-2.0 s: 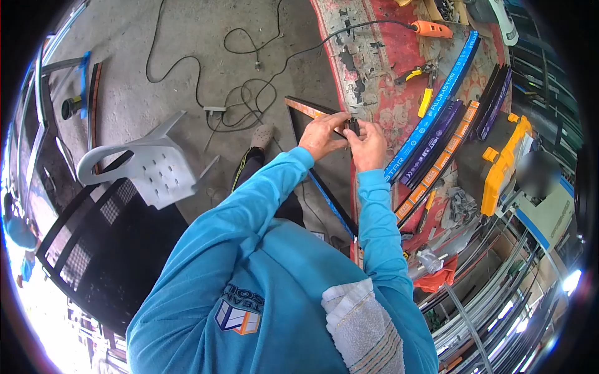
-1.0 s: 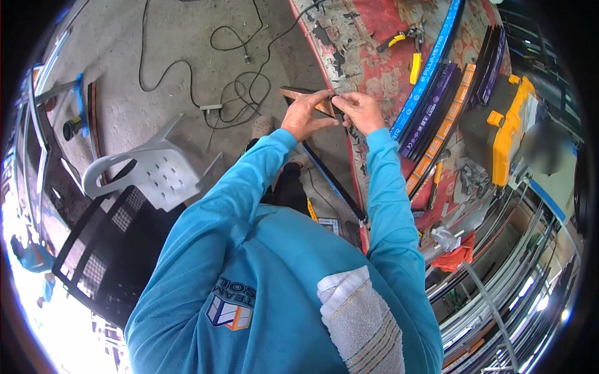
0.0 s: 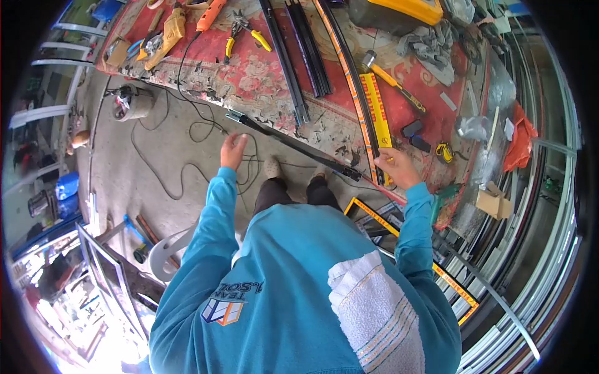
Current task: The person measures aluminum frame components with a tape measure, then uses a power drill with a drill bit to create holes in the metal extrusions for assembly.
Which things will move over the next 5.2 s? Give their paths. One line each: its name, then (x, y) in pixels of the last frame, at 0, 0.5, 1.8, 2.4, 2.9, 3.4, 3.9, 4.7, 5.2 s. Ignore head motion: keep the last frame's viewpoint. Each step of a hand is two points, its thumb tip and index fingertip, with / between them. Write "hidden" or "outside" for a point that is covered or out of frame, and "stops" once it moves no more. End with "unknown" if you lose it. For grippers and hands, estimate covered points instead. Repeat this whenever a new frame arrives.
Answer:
purple-wrapped aluminum profile: (304, 49) (304, 49) (309, 69) (336, 115) (308, 136) (300, 145) (291, 137) stops
three-sided black aluminum frame with orange and blue film: (295, 146) (290, 141) (289, 157) (289, 157) (289, 157) (289, 157) (289, 157) (285, 152) (286, 152)
left hand: (245, 136)/(235, 134) (275, 199)/(269, 199) (219, 228)/(219, 227) (294, 166)/(293, 159) (304, 136)/(305, 133) (270, 135)/(275, 132) (261, 127)/(259, 126) (248, 115)/(227, 107) (249, 115)/(226, 108)
right hand: (376, 161)/(379, 151) (354, 181)/(356, 169) (333, 117)/(336, 114) (367, 176)/(361, 167) (355, 196)/(351, 184) (339, 193)/(342, 172) (336, 175)/(337, 156) stops

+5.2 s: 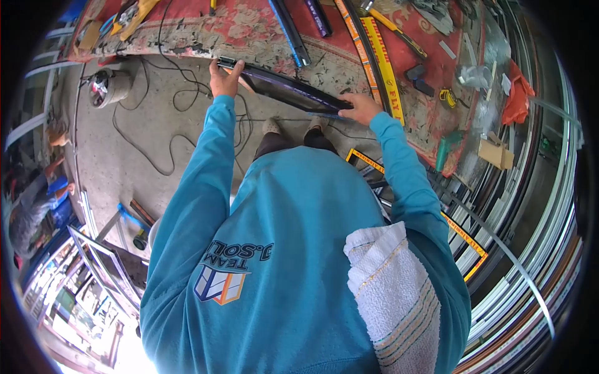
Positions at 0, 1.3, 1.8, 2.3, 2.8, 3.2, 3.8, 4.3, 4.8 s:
purple-wrapped aluminum profile: (288, 84) (295, 88) (295, 89) (278, 89) (274, 82) stops
three-sided black aluminum frame with orange and blue film: (284, 101) (290, 99) (290, 97) (276, 99) (273, 93) (276, 90) stops
left hand: (242, 63)/(215, 60) (241, 64)/(220, 62) (234, 61)/(226, 67) (218, 70)/(203, 70) (214, 57)/(201, 61) (213, 56)/(204, 58) (280, 127)/(280, 130) (323, 111)/(321, 117) (325, 109)/(319, 115)
right hand: (340, 114)/(340, 98) (366, 118)/(361, 124) (357, 114)/(357, 121) (340, 111)/(345, 121) (334, 106)/(340, 117) (338, 109)/(347, 117) (404, 93)/(404, 86) (418, 109)/(418, 107) (354, 116)/(350, 113)

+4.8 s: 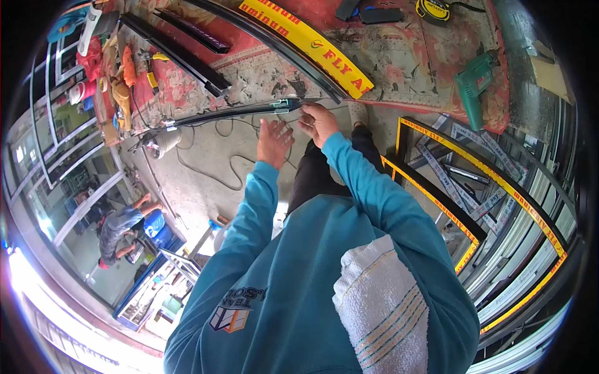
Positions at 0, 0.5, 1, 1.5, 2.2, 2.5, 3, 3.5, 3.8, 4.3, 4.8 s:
green power drill: (473, 86) (473, 86) (473, 86) (477, 75) (427, 200) (411, 226) (406, 220) (432, 219) (448, 221) (444, 214) (428, 214)
left hand: (263, 120)/(279, 121) (253, 103)/(269, 101) (253, 105)/(269, 101) (255, 104)/(267, 96) (312, 169)/(323, 163) (397, 192)/(407, 166) (434, 181)/(438, 177) (473, 184)/(462, 189) (495, 192)/(486, 180) (488, 167)/(477, 174) (468, 163)/(452, 176)
right hand: (307, 107)/(305, 105) (298, 105)/(297, 106) (322, 118)/(321, 115) (449, 77)/(491, 75) (445, 234)/(433, 187) (437, 249)/(421, 203) (434, 234)/(417, 200) (456, 224)/(436, 197) (471, 227)/(455, 199) (468, 227)/(451, 195) (449, 226)/(430, 190)

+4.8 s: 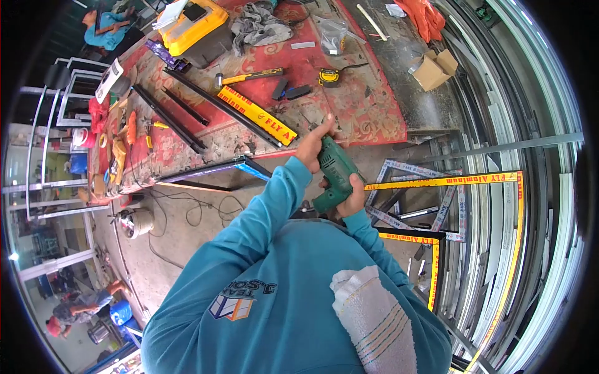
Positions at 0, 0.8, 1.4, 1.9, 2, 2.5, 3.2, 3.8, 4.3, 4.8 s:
left hand: (330, 115)/(334, 134) (323, 125)/(318, 133) (295, 102)/(317, 109) (286, 102)/(308, 112) (286, 102)/(307, 111) (280, 98)/(308, 111) (282, 94)/(307, 108) (280, 95)/(302, 108) (284, 95)/(311, 99) (294, 102)/(313, 110)
right hand: (356, 173)/(336, 162) (336, 178)/(328, 166) (356, 176)/(334, 163) (353, 186)/(331, 167) (355, 192)/(331, 169) (357, 188)/(330, 168) (342, 193)/(342, 160) (328, 195)/(342, 158) (336, 195)/(346, 157) (346, 193)/(345, 161)

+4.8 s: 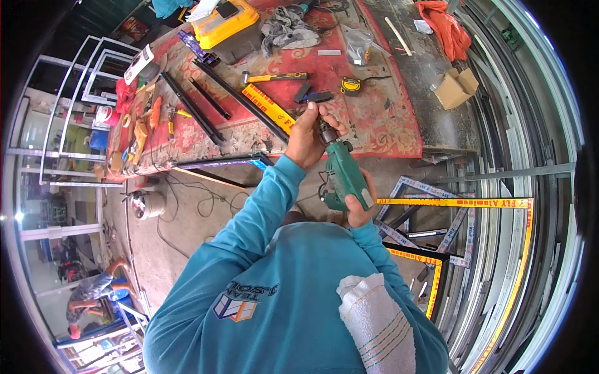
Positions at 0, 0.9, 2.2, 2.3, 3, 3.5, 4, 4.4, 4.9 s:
green power drill: (344, 174) (336, 181) (322, 178) (323, 178) (327, 176) (327, 172) (328, 174) (322, 179) (326, 184)
left hand: (309, 103)/(326, 112) (294, 107)/(310, 123) (281, 107)/(298, 121) (283, 107)/(299, 120) (285, 104)/(303, 118) (285, 103)/(304, 115) (287, 106)/(308, 114) (281, 106)/(294, 120) (285, 110)/(299, 126)
right hand: (349, 196)/(353, 166) (347, 199)/(341, 174) (334, 198)/(324, 169) (336, 197)/(325, 172) (336, 196)/(332, 168) (334, 194)/(334, 165) (332, 197)/(338, 165) (325, 202)/(334, 165) (334, 205)/(334, 175)

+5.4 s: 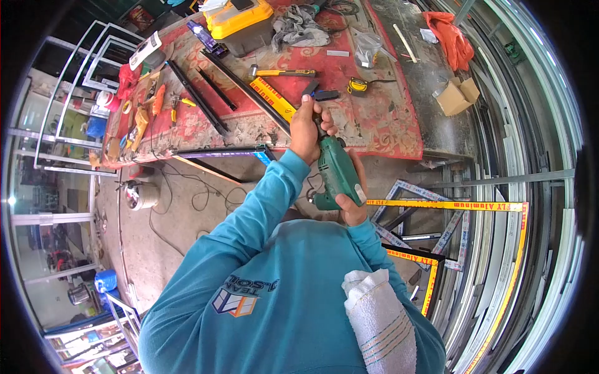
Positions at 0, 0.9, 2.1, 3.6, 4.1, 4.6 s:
left hand: (303, 95)/(316, 110) (311, 95)/(329, 110) (308, 101)/(320, 116) (307, 97)/(320, 113) (304, 101)/(324, 112) (301, 104)/(325, 114)

